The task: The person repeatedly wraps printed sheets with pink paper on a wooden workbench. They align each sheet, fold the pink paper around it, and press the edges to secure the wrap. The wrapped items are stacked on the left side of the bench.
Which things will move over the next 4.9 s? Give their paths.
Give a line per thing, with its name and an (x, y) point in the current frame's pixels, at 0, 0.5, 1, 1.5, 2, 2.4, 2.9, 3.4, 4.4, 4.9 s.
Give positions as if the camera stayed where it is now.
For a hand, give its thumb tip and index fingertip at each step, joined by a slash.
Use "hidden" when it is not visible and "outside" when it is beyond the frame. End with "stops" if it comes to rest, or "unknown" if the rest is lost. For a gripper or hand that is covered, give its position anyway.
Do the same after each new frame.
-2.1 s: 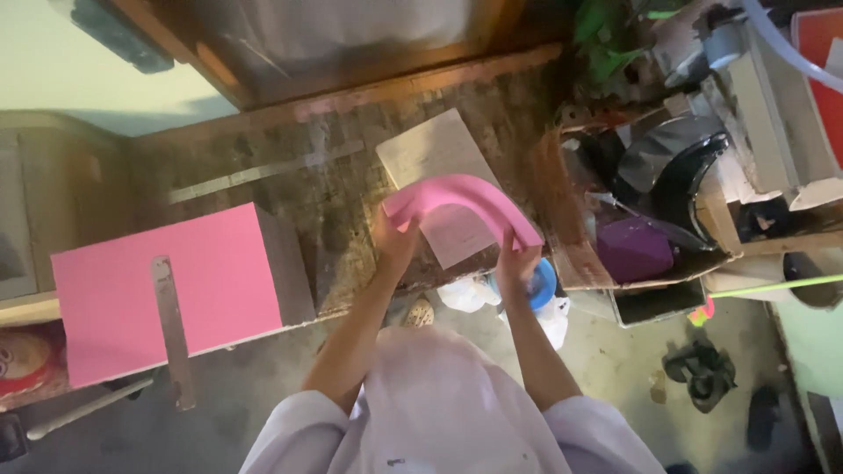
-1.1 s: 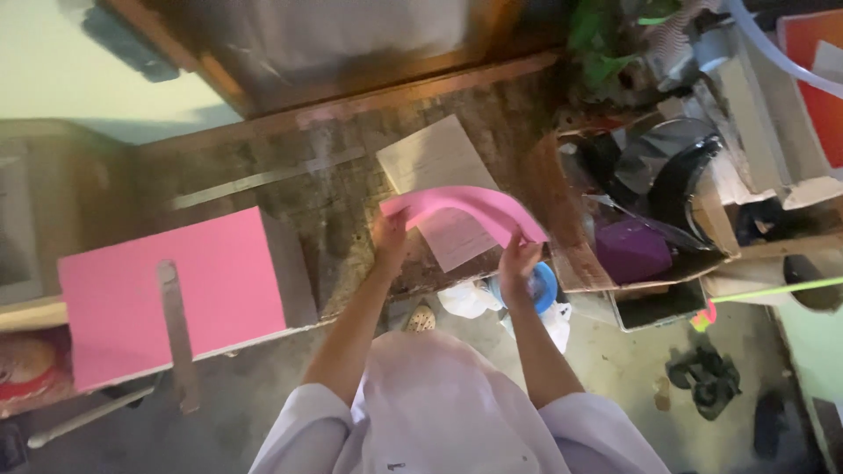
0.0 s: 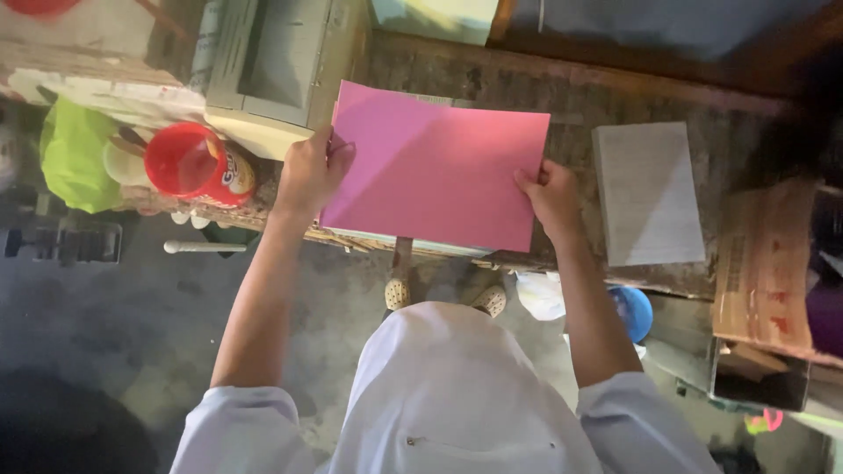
pink-covered paper bundle: (435, 171) (425, 174) (426, 173) (426, 173) (422, 173) (418, 176) (415, 176) (419, 176) (417, 170) (417, 170)
flat metal blade: (402, 255) (402, 255) (402, 255) (402, 255) (402, 255) (402, 255) (402, 255) (402, 255) (405, 248) (446, 318)
left hand: (351, 150)/(338, 153) (337, 156)/(336, 152) (339, 153)/(337, 152) (340, 153)/(337, 151) (316, 167)/(323, 173) (323, 121)/(337, 135) (310, 118)/(327, 134) (313, 160)/(327, 161) (376, 227)/(447, 226) (368, 218)/(447, 226)
right hand: (515, 175)/(522, 173) (504, 178)/(513, 177) (503, 176)/(510, 177) (498, 175)/(516, 175) (496, 202)/(511, 211) (526, 148)/(532, 157) (532, 143)/(532, 165) (529, 177)/(512, 192) (405, 246)/(404, 255) (463, 355)/(468, 362)

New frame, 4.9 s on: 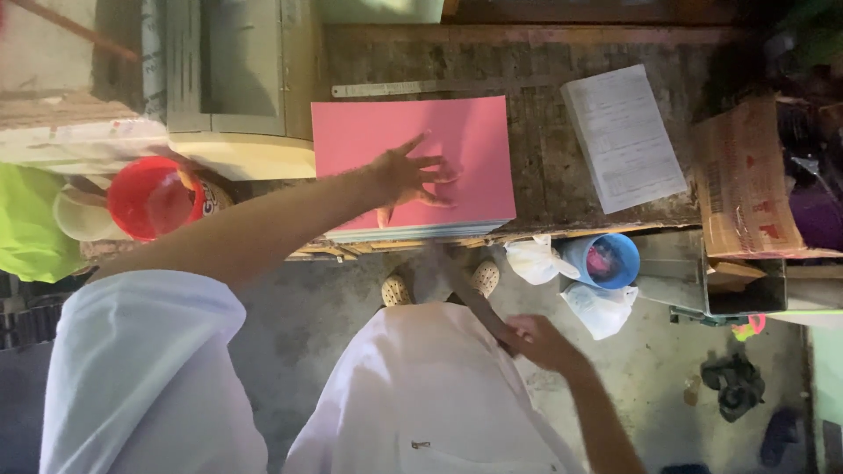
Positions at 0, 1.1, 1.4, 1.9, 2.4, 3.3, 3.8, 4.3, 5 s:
pink-covered paper bundle: (626, 138) (626, 138) (626, 138) (626, 138) (626, 129) (630, 121) (628, 122) (616, 121) (644, 99)
flat metal blade: (474, 299) (550, 182) (540, 182) (526, 182) (512, 183) stops
left hand: (364, 219)/(447, 209) (473, 252)/(482, 230) (575, 239)/(581, 226) (649, 206)/(635, 169) (631, 184)/(628, 168) (654, 177)/(640, 165) (656, 188)/(643, 162) (607, 190)/(624, 171) (643, 142)/(647, 132)
right hand: (495, 332)/(499, 338) (555, 208)/(549, 212) (546, 218)/(546, 220) (653, 226)/(646, 226) (668, 191)/(661, 191) (657, 165)/(668, 162) (664, 173)/(669, 169) (657, 174)/(669, 162) (662, 153)/(669, 142)

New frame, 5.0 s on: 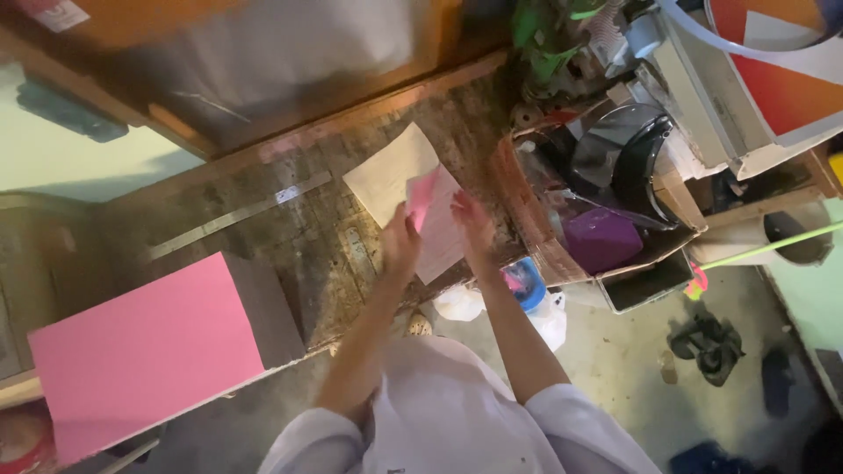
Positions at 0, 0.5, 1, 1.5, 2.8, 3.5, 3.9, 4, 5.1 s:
pink-covered paper bundle: (394, 182) (411, 232) (429, 216) (433, 234) (413, 304) (435, 241) (441, 231) (442, 230) (436, 236)
flat metal blade: (361, 263) (361, 263) (361, 263) (361, 263) (361, 263) (361, 263) (361, 263) (361, 263) (340, 327)
left hand: (410, 221)/(414, 208) (331, 233)/(337, 233) (362, 245)/(358, 245) (385, 232)/(361, 225) (314, 361)/(317, 366) (379, 256)/(376, 268) (385, 284)/(375, 293) (389, 309)/(378, 312) (328, 411)/(341, 420)
right hand: (456, 210)/(462, 194) (467, 241)/(474, 243) (476, 251)/(499, 249) (482, 240)/(505, 242) (531, 232)/(515, 218) (485, 213)/(503, 204) (489, 228)/(505, 229) (491, 228)/(506, 230) (346, 355)/(347, 336)

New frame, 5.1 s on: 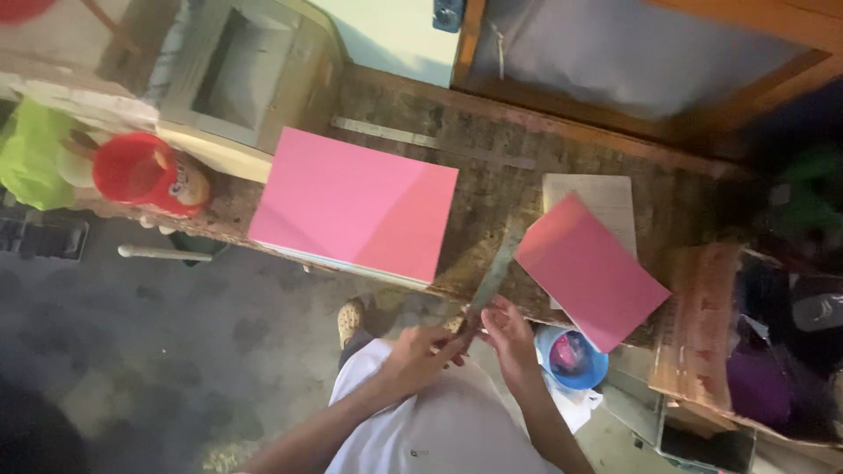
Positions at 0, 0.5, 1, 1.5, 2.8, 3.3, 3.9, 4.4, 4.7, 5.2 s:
pink-covered paper bundle: (591, 271) (591, 271) (591, 271) (591, 271) (586, 269) (574, 269) (571, 273) (533, 283) (528, 277) (578, 268)
flat metal blade: (490, 284) (397, 237) (350, 233) (357, 236) (348, 230) stops
left hand: (462, 343)/(461, 357) (328, 242)/(338, 202) (317, 239)/(342, 207) (299, 257)/(337, 210) (385, 257)/(403, 221) (545, 243)/(532, 225) (541, 237)/(529, 230) (497, 197)/(501, 203) (488, 190)/(490, 194) (525, 204)/(514, 212)
right hand: (489, 310)/(487, 295) (386, 270)/(398, 258) (334, 259)/(372, 245) (353, 260)/(385, 245) (541, 289)/(559, 287) (604, 313)/(622, 323) (619, 307)/(620, 323) (609, 345)/(601, 349) (612, 346)/(604, 347) (628, 333)/(635, 344)

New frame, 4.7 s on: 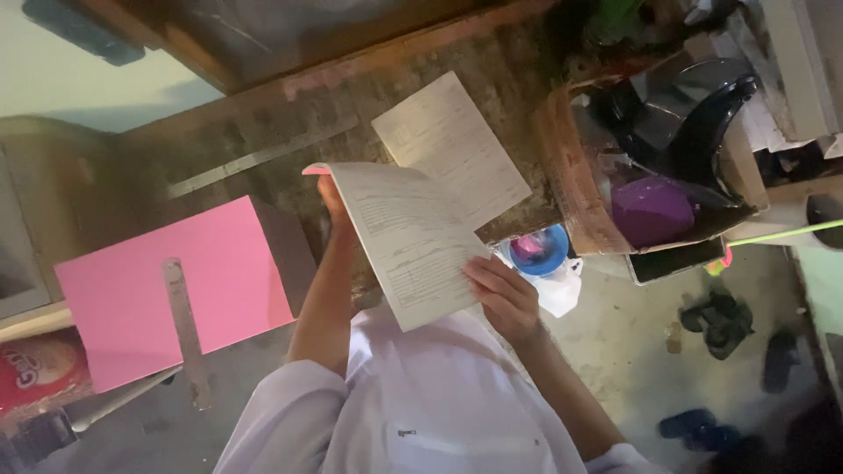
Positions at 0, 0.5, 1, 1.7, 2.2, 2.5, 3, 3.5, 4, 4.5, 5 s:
pink-covered paper bundle: (408, 237) (452, 196) (461, 200) (341, 191) (172, 292) (193, 285) (197, 279) (198, 282) (196, 283) (184, 292) (190, 296)
left hand: (336, 170)/(343, 172) (364, 170)/(358, 185) (403, 178)/(396, 172) (243, 214)/(216, 188) (71, 310)/(69, 309) (94, 311)/(87, 302) (102, 306)/(97, 299) (99, 310)/(95, 303) (91, 317)/(93, 308) (41, 356)/(84, 334) (24, 321)/(68, 303)
right hand: (469, 286)/(466, 289) (517, 235)/(529, 240) (519, 217)/(534, 214) (424, 179)/(436, 158) (252, 256)/(262, 242) (267, 248)/(279, 232) (268, 256)/(276, 237) (262, 256)/(278, 234) (268, 260)/(275, 242) (246, 261)/(289, 251) (205, 223)/(265, 213)

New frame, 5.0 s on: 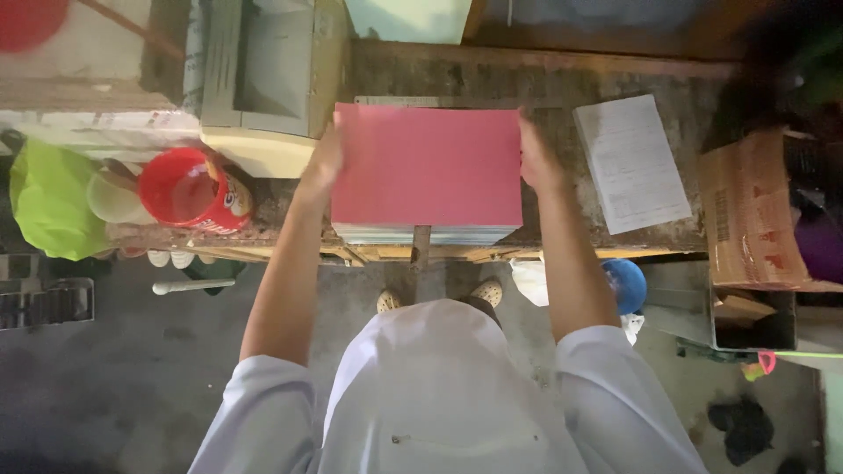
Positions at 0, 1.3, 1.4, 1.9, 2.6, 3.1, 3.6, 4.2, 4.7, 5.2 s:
flat metal blade: (420, 244) (420, 244) (420, 244) (420, 244) (420, 244) (420, 244) (435, 256) (449, 262) (430, 200) (426, 194)
left hand: (337, 115)/(333, 128) (414, 227)/(430, 207) (410, 224)/(429, 209) (355, 233)/(319, 185) (413, 216)/(453, 186) (414, 242)/(455, 205) (396, 233)/(461, 205) (399, 224)/(469, 196) (410, 215)/(473, 180) (416, 206)/(472, 166)
right hand: (521, 94)/(521, 120) (452, 239)/(448, 213) (453, 241)/(450, 215) (495, 222)/(517, 194) (446, 236)/(453, 207) (436, 246)/(441, 249) (444, 292)/(451, 305) (471, 304)/(478, 317) (434, 236)/(434, 247) (430, 228)/(432, 230)

